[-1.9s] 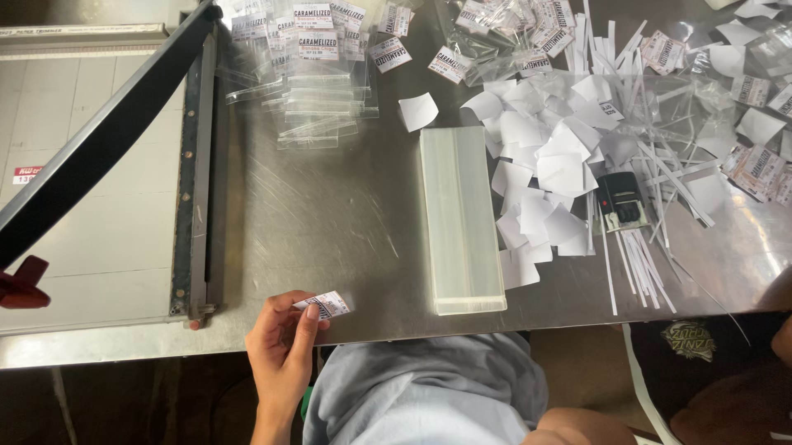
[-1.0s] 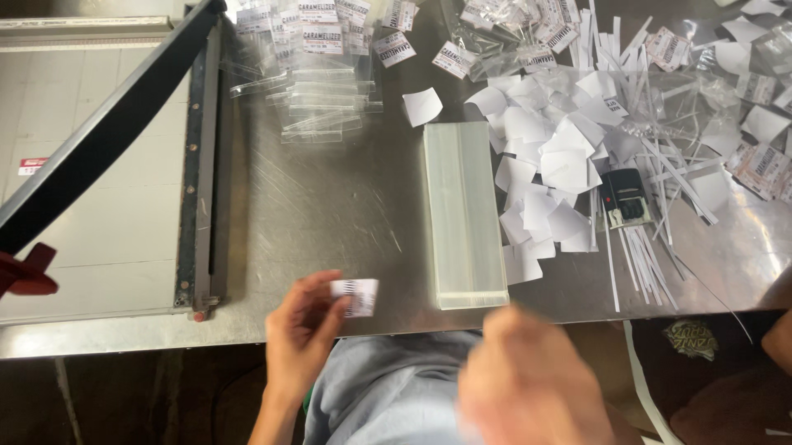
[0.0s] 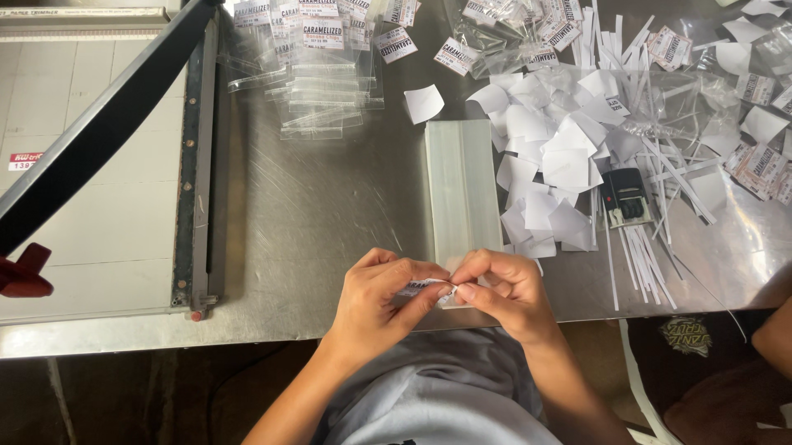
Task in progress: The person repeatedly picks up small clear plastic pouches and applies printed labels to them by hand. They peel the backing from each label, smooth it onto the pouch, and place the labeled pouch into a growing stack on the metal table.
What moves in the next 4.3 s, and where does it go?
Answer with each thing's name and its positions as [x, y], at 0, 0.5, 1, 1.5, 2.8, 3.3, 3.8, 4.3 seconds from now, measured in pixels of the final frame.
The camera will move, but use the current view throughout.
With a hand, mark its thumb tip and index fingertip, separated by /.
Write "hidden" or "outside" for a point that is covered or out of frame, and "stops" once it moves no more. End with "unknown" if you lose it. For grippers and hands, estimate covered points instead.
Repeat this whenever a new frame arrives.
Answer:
printed Caramelized label: [427, 288] [445, 296] [459, 272] [472, 250] [473, 208] [468, 210] stops
left hand: [444, 291]/[438, 284] [447, 296]/[445, 288] [450, 276]/[449, 270] [432, 254]/[433, 248] [456, 217]/[443, 220] [450, 218]/[439, 223] [472, 329]/[476, 252] [452, 258]/[460, 244]
right hand: [465, 287]/[458, 286] [461, 292]/[467, 290] [468, 277]/[468, 275] [559, 238]/[548, 232] [489, 196]/[498, 200] [479, 199]/[497, 205] [538, 165]/[589, 126] [561, 185]/[601, 155]

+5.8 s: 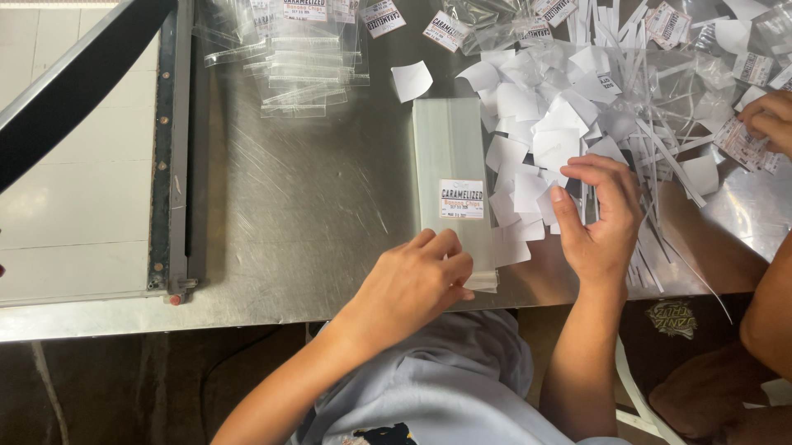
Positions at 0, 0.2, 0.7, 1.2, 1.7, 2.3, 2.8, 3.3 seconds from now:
printed Caramelized label: [462, 199] [457, 192] [334, 49] [330, 41] stops
clear plastic pouch: [458, 200] [454, 193] [330, 56] [327, 47] stops
stack of clear plastic pouches: [453, 197] [453, 197] [453, 197] [459, 191] [456, 238] [438, 253] [446, 245] [445, 221]
left hand: [471, 296]/[454, 279] [461, 250]/[462, 237] [342, 131]/[334, 95] [469, 114]/[469, 90] [440, 161]/[425, 130] [360, 176]/[352, 164] [365, 165]/[367, 159] [480, 111]/[456, 97]
right hand: [553, 188]/[568, 179] [552, 188]/[566, 177] [520, 209]/[529, 187] [510, 237]/[523, 207] [518, 341]/[497, 318] [503, 318]/[513, 287] [505, 288]/[542, 242] [496, 319]/[503, 268]

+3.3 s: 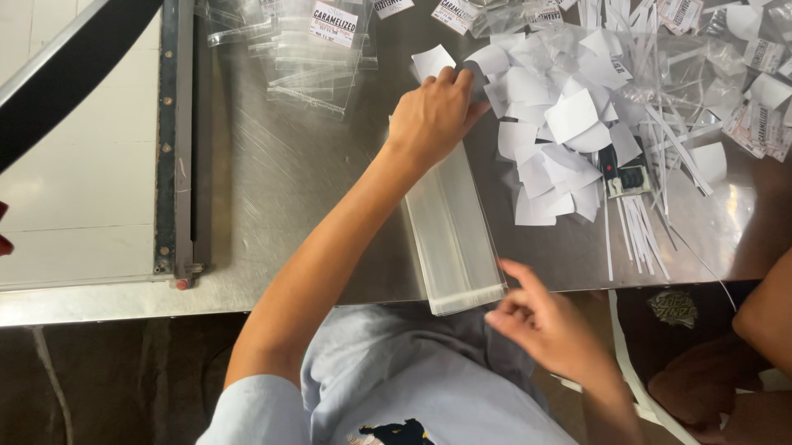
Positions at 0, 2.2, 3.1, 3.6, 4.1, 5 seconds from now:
stack of clear plastic pouches: [448, 213] [432, 189] stops
crumpled clear plastic bag: [502, 11] outside hidden hidden hidden hidden
left hand: [485, 103]/[461, 88] [387, 129]/[378, 79] [392, 133]/[383, 85] [393, 134]/[385, 86] [394, 135]/[386, 87] [434, 94]/[436, 58]
right hand: [497, 310]/[504, 260] outside outside outside outside outside

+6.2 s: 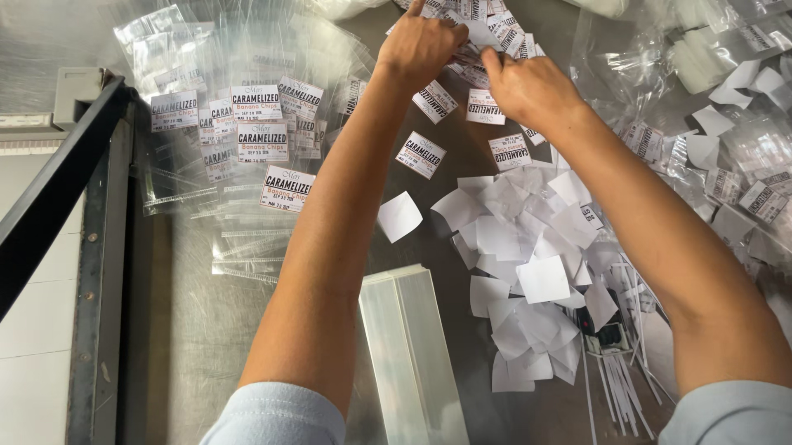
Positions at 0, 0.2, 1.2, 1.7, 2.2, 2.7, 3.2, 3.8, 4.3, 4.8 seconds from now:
bunch of printed labels: [476, 43] [476, 50] [501, 72] [425, 113] [355, 273] [308, 389] outside outside outside outside
label with plain white back: hidden hidden hidden hidden [287, 259] [268, 393] outside outside outside outside
left hand: [446, 44]/[452, 40] [447, 45]/[453, 38] [492, 36]/[486, 62] [433, 113]/[451, 115] [325, 267]/[334, 239] [298, 405]/[278, 361] outside outside outside/[274, 436] outside
right hand: [500, 73]/[493, 49] [508, 77]/[502, 60] [539, 74]/[522, 41] [468, 168]/[441, 134] [404, 264]/[397, 201] [344, 390]/[324, 335] outside outside outside outside

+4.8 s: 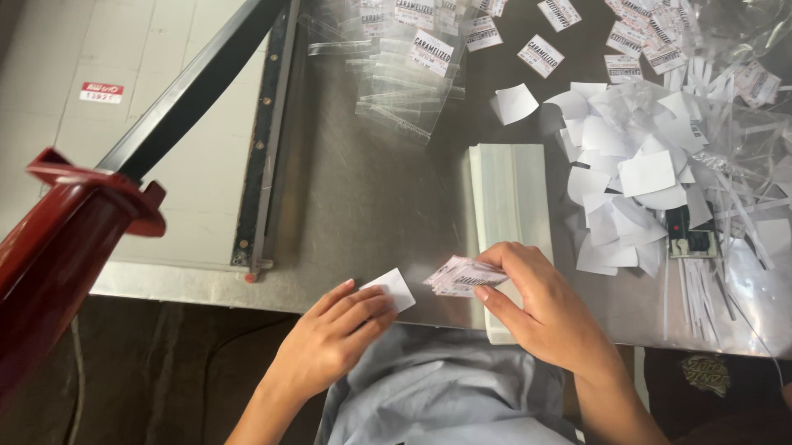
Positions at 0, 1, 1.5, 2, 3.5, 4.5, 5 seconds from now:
bunch of printed labels: [465, 278] [426, 267] [427, 265] [425, 264] [433, 258] stops
printed Caramelized label: hidden hidden hidden [425, 257] [523, 290] [552, 243] [523, 238]
left hand: [380, 326]/[390, 297] [428, 265]/[428, 233] [410, 267]/[410, 238] [405, 257]/[405, 253] [518, 292]/[525, 287] [549, 241]/[537, 219] [514, 239]/[500, 243]
right hand: [477, 291]/[479, 269] [444, 289]/[437, 268] [439, 265]/[442, 235] [443, 264]/[449, 242] [532, 291]/[539, 289] [584, 243]/[589, 246] [541, 229]/[552, 228]

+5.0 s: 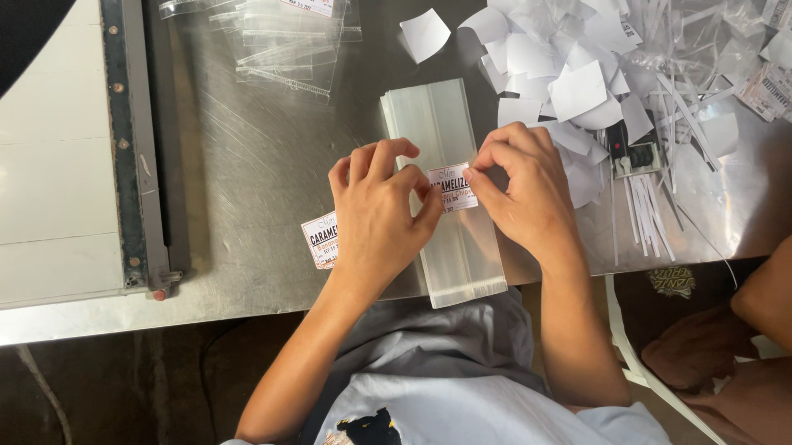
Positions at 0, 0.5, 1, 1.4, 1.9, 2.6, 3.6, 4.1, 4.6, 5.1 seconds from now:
printed Caramelized label: [450, 188] [446, 188] [445, 195] [392, 119] outside stops
clear plastic pouch: [447, 193] [447, 193] [442, 200] [381, 120] [295, 7] stops
printed Caramelized label: hidden hidden [325, 238] [325, 238] [334, 229] [330, 224] [394, 244] [402, 245] [449, 242] [448, 188]
left hand: [435, 194]/[421, 200] [467, 268]/[444, 204] [471, 311]/[453, 235] [199, 81]/[192, 53] [331, 210]/[321, 174] [348, 221]/[343, 212] [406, 239]/[401, 235] [412, 236]/[412, 234] [421, 251]/[425, 251] [444, 185]/[432, 141]
right hand: [466, 174]/[477, 171] [472, 155]/[491, 150] [500, 153]/[520, 151] [451, 186]/[460, 168] [358, 231]/[355, 208] [365, 221]/[368, 215] [431, 237]/[426, 235] [429, 230]/[432, 227] [486, 219]/[478, 214] [480, 180]/[486, 176]

